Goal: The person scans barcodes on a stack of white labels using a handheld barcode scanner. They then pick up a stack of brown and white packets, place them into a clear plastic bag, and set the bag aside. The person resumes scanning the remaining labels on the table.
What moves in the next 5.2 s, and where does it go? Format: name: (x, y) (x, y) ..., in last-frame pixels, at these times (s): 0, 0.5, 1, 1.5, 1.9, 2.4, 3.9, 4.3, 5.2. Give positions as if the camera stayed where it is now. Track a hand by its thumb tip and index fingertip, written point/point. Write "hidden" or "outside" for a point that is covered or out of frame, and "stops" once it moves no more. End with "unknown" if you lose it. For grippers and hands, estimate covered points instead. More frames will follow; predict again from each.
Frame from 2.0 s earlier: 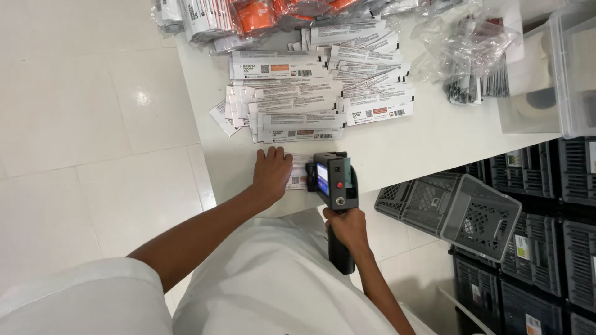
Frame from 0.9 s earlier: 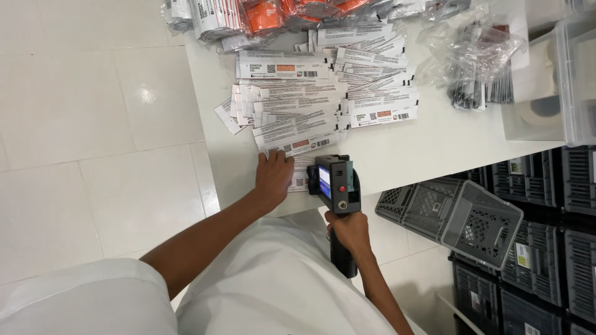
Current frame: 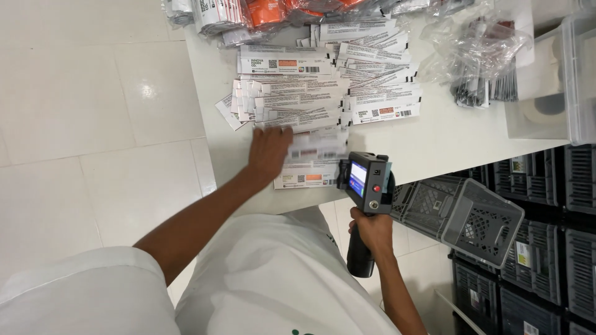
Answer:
black handheld scanner: (367, 200) (367, 198) (364, 198) (363, 195) (341, 195) (343, 193) (352, 194) (364, 185) (393, 143)
left hand: (283, 151)/(286, 141) (286, 167)/(286, 158) (289, 166)/(291, 158) (286, 169)/(288, 161) (288, 173)/(292, 157) (288, 171)/(292, 157) (297, 178)/(295, 159) (286, 178)/(289, 168) (323, 84)/(297, 44)
right hand: (349, 214)/(349, 222) (347, 213)/(348, 218) (347, 212)/(347, 220) (347, 211)/(348, 219) (328, 210)/(330, 221) (329, 210)/(331, 218) (340, 211)/(341, 212) (351, 202)/(354, 208) (369, 166)/(385, 170)

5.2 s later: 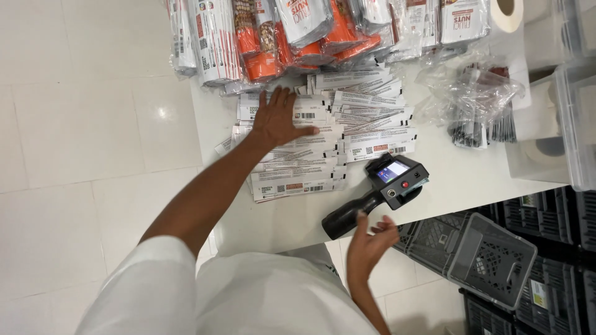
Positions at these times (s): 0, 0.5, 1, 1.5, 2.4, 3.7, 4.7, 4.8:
stack of brown and white packets: (289, 151) (290, 160) (289, 168) (295, 177) (323, 198) (454, 158) (520, 127) (522, 124)
single brown and white packet: hidden hidden hidden hidden hidden (456, 136) (418, 126) (456, 107)
left hand: (319, 131)/(295, 92) (307, 124)/(276, 108) (309, 182)/(275, 153) (308, 192)/(285, 171) (307, 199)/(313, 187) (526, 105)/(455, 126) (406, 101)/(407, 93) (445, 73)/(439, 55)
right hand: (362, 214)/(379, 216) (312, 180)/(323, 184) (305, 173)/(322, 175) (311, 177)/(317, 172) (332, 210)/(336, 186) (446, 159)/(436, 154) (522, 125)/(526, 119) (528, 119)/(532, 113)

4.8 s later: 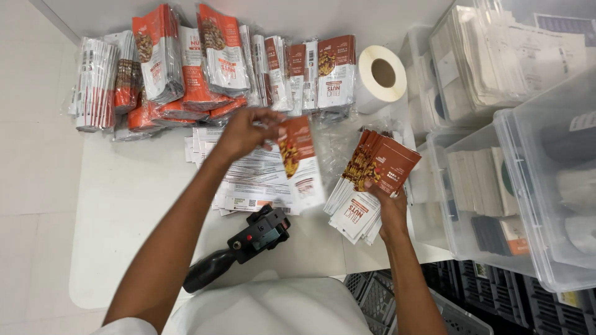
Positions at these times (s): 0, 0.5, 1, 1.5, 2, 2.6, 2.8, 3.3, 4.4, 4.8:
stack of brown and white packets: (371, 184) (344, 200) (354, 206) (389, 230) (390, 222) (355, 207) (360, 212) (367, 217) (391, 157) (391, 157)
single brown and white packet: (301, 164) (342, 204) hidden hidden hidden hidden hidden hidden hidden hidden
clear plastic bag: (337, 152) (337, 152) (337, 152) (337, 152) (363, 165) (350, 156) (349, 158) (364, 178) (386, 133) (386, 133)
left hand: (281, 133)/(281, 117) (353, 196)/(314, 157) (346, 225)/(331, 200) (320, 160)/(343, 145) (353, 143)/(353, 143) (344, 148)/(336, 156) (364, 170)/(341, 167) (382, 192)/(363, 208) (246, 137)/(247, 132) (267, 170)/(252, 135)
right hand: (361, 180)/(378, 174) (341, 199)/(342, 188) (340, 194)/(355, 190) (376, 220)/(379, 221) (373, 213)/(374, 209) (341, 211)/(350, 186) (339, 209)/(362, 174) (365, 211)/(383, 196) (292, 202)/(305, 174) (290, 192)/(304, 189)

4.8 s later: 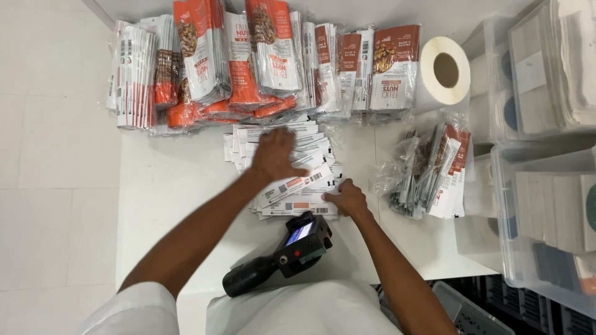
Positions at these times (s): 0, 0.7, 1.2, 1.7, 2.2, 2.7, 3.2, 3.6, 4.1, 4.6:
stack of brown and white packets: (289, 171) (281, 180) (280, 194) (319, 159) (318, 168) (329, 171) (348, 159) (353, 188) (386, 203) (416, 215)
left hand: (309, 175)/(294, 135) (291, 187)/(276, 139) (291, 194)/(284, 175) (314, 189)/(313, 137) (318, 191)/(319, 154) (323, 192)/(326, 154) (327, 179)/(324, 167) (331, 165)/(338, 163) (373, 223)/(356, 189) (414, 278)/(381, 217)
right hand: (327, 194)/(341, 191) (314, 189)/(340, 180) (310, 176)/(328, 167) (304, 199)/(321, 161) (309, 188)/(329, 139) (335, 196)/(355, 146) (349, 176)/(370, 147) (342, 189)/(354, 160) (367, 203)/(377, 180) (382, 209)/(396, 200)

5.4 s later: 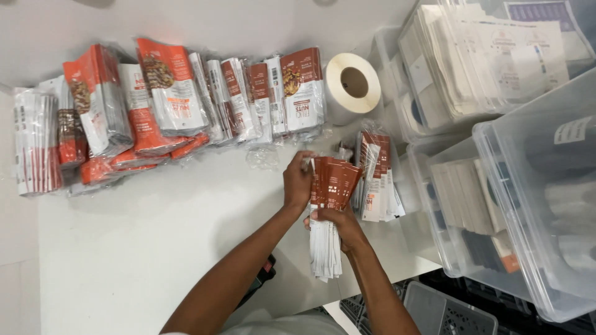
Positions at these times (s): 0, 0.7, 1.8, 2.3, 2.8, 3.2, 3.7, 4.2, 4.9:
stack of brown and white packets: (331, 214) (331, 215) (359, 194) (382, 163) (381, 169) stops
clear plastic bag: (324, 160) (328, 179) (355, 175) (378, 144) stops
bundle of brown and white packets: (303, 90) (303, 90) (303, 90) (303, 90) (308, 138) (282, 206) (272, 239) (327, 201) (238, 197)
clear plastic wrapper: hidden hidden (299, 97) (300, 88) (298, 134) (251, 225) (189, 320) outside (285, 233)
left hand: (312, 163)/(317, 156) (319, 196)/(319, 198) (342, 199)/(341, 196) (334, 123)/(308, 115) (325, 183)/(315, 196) (278, 197)/(278, 192) (273, 239)/(264, 248) (210, 201)/(225, 212) (208, 200)/(207, 197)
right hand: (307, 220)/(316, 203) (313, 208)/(340, 173) (340, 211)/(380, 183) (382, 169)/(399, 152) (302, 167)/(304, 145) (296, 229)/(283, 175) (303, 248)/(277, 209) (329, 251)/(324, 212) (328, 223)/(332, 210)

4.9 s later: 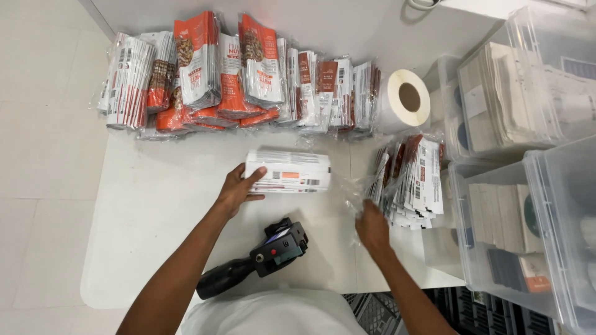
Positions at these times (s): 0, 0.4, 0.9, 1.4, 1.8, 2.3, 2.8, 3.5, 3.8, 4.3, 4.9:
black handheld scanner: (262, 257) (262, 257) (262, 257) (262, 257) (262, 257) (262, 257) (262, 257) (262, 257) (262, 257) (257, 248) (288, 241)
bundle of brown and white packets: (288, 172) (276, 184) (272, 188) (272, 188) (272, 188) (272, 188) (272, 188) (272, 188) (272, 188) (277, 185) (279, 188)
bundle of brown and white packets: (366, 96) (366, 96) (388, 93) (330, 177) (312, 216) (318, 236) (322, 198) (179, 206) (180, 214) stops
clear plastic wrapper: (354, 200) (329, 232) stops
clear plastic wrapper: (366, 96) (366, 96) (388, 93) (330, 177) (312, 215) (318, 236) (343, 221) (346, 229) (358, 257) stops
left hand: (266, 167)/(259, 166) (259, 187)/(236, 176) (303, 152)/(298, 150) (327, 165)/(314, 156) (316, 208)/(314, 207) (316, 233)/(308, 245) (288, 185)/(293, 206) (156, 206)/(144, 200) (179, 206)/(136, 184) (270, 206)/(277, 167) (271, 208)/(278, 173)
right hand: (359, 217)/(363, 206) (366, 135)/(377, 136) (412, 75)/(412, 80) (336, 221)/(354, 155) (337, 239)/(326, 191) (347, 244)/(330, 211) (348, 226)/(347, 183) (343, 224)/(344, 199) (347, 243)/(373, 216) (232, 255)/(247, 259) (273, 246)/(273, 250)

